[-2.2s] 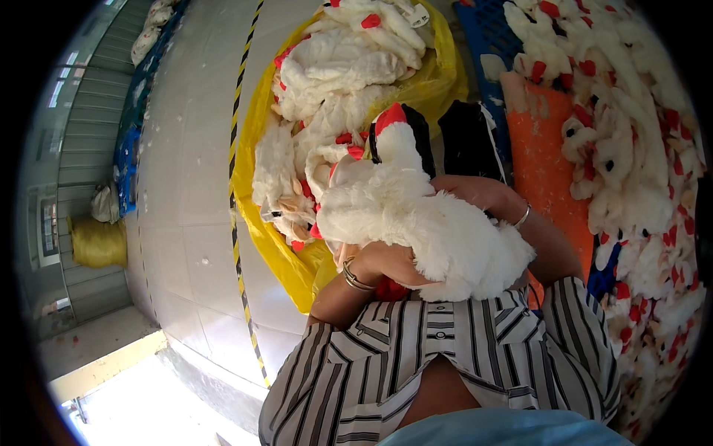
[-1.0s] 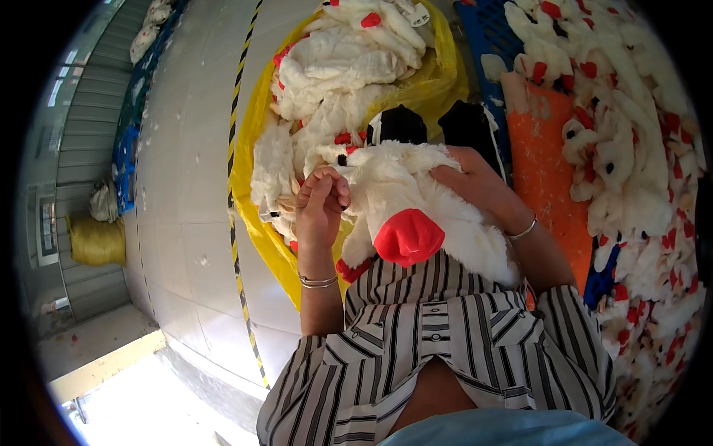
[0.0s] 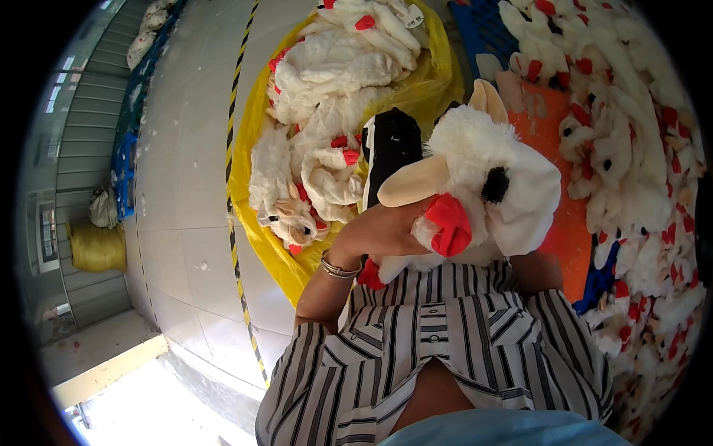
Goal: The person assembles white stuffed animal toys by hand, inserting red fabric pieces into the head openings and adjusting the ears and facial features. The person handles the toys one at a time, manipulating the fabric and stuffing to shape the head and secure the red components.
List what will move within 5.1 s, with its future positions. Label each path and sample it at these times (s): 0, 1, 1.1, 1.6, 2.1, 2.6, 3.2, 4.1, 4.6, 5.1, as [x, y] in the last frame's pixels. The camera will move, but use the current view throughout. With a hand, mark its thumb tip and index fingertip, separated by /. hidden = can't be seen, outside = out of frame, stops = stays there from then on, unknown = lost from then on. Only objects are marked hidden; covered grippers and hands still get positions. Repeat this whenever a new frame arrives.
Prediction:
white plush lamb skin with red hooves: [468, 201] [401, 175] [403, 181] [408, 183] [438, 185] [455, 199] [444, 202] [417, 204] [393, 222] [403, 196]
left hand: [432, 253]/[448, 195] [233, 134]/[249, 122] [224, 153]/[227, 133] [236, 173]/[239, 188] [340, 156]/[344, 145] [444, 162]/[430, 126] [399, 131]/[401, 127] [376, 169]/[380, 160] [352, 139]/[372, 135] [321, 142]/[339, 126]
right hand: [500, 136]/[469, 123] [535, 89]/[516, 76] [531, 90]/[517, 77] [543, 91]/[537, 85] [535, 91]/[528, 92] [516, 91]/[505, 95] [426, 157]/[428, 140] [433, 165]/[452, 159] [367, 180]/[391, 173] [447, 125]/[451, 134]

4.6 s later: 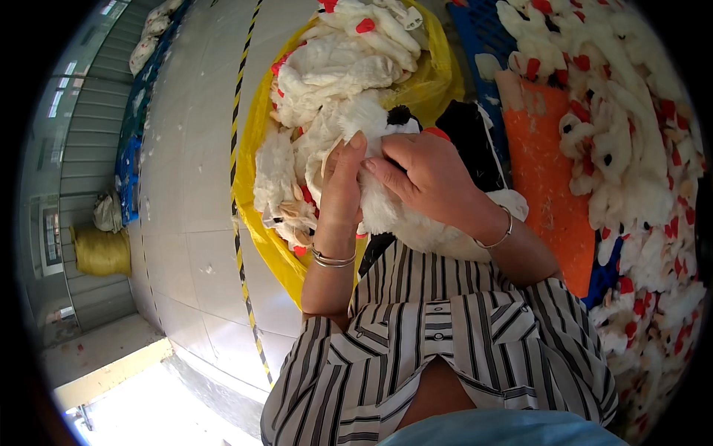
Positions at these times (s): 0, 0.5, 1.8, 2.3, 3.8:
white plush lamb skin with red hooves: [396, 206] [408, 183] [414, 160] [416, 154] [424, 175]
left hand: [357, 132]/[376, 129] [327, 135]/[344, 121] [352, 125]/[368, 124] [371, 137]/[378, 116] [390, 109]/[388, 97]
right hand: [372, 171]/[394, 166] [449, 118]/[453, 128] [392, 205]/[375, 192] [445, 102]/[443, 109] [451, 80]/[442, 68]

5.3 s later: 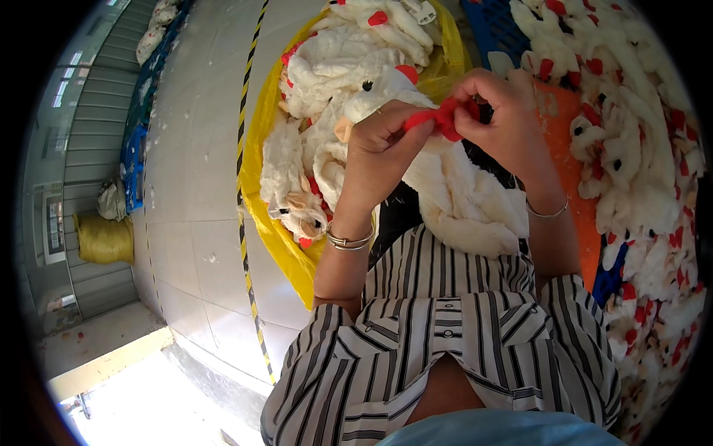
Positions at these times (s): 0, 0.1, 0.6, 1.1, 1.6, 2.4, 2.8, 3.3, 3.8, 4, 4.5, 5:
white plush lamb skin with red hooves: [440, 173] [441, 169] [448, 175] [439, 156] [439, 188] [443, 183] [434, 166] [392, 128] [383, 131] [398, 102] [393, 149] [407, 134]
left hand: [426, 125]/[433, 117] [421, 116]/[427, 109] [430, 123]/[431, 102] [362, 175]/[359, 167] [377, 124]/[379, 106] [413, 137]/[404, 110] [381, 120]/[383, 91] [218, 134]/[218, 127] [165, 159]/[159, 144] [272, 118]/[261, 99] [421, 171]/[405, 160] [390, 131]/[382, 119]
right hand: [460, 111]/[464, 100] [467, 90]/[479, 82] [445, 109]/[441, 90] [513, 90]/[505, 87] [404, 127]/[403, 111] [428, 132]/[435, 115] [431, 108]/[434, 98] [546, 6]/[544, 28] [534, 49]/[531, 56] [484, 2]/[477, 4] [398, 130]/[397, 124] [485, 62]/[479, 77]

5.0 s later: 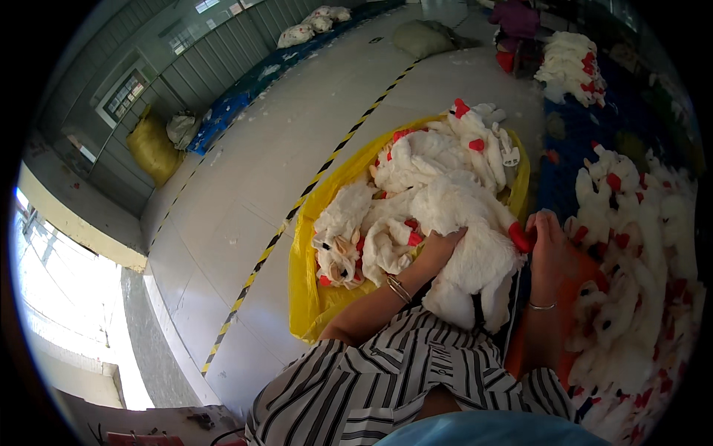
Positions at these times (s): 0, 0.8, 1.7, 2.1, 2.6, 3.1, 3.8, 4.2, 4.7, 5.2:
white plush lamb skin with red hooves: [474, 240] [470, 241] [462, 257] [469, 255] [472, 246] [476, 245] [479, 271] [465, 267] [467, 273] hidden
left hand: [464, 233]/[461, 223] [469, 256]/[473, 255] [461, 252]/[462, 245] [475, 273]/[482, 264] [478, 290]/[477, 278] [458, 295]/[466, 288] [444, 290]/[444, 299] [434, 244]/[441, 247] [466, 276]/[475, 267] [417, 257]/[421, 262]
right hand: [541, 214]/[534, 222] [523, 262]/[514, 259] [502, 291]/[497, 284] [517, 264]/[514, 258] [537, 243]/[537, 239] [560, 229]/[555, 230] [518, 259]/[522, 270] [506, 274]/[506, 288] [485, 266]/[479, 267] [655, 246]/[650, 234]

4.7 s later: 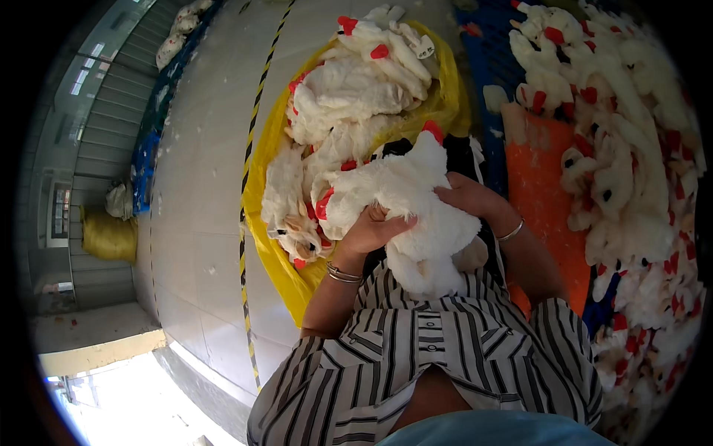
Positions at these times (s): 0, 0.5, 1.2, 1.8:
left hand: [409, 218]/[417, 201] [361, 204]/[368, 206] [384, 222]/[375, 216] [383, 212]/[368, 204]
right hand: [429, 191]/[427, 192] [642, 102]/[628, 87] [412, 110]/[416, 117] [402, 127]/[409, 131]

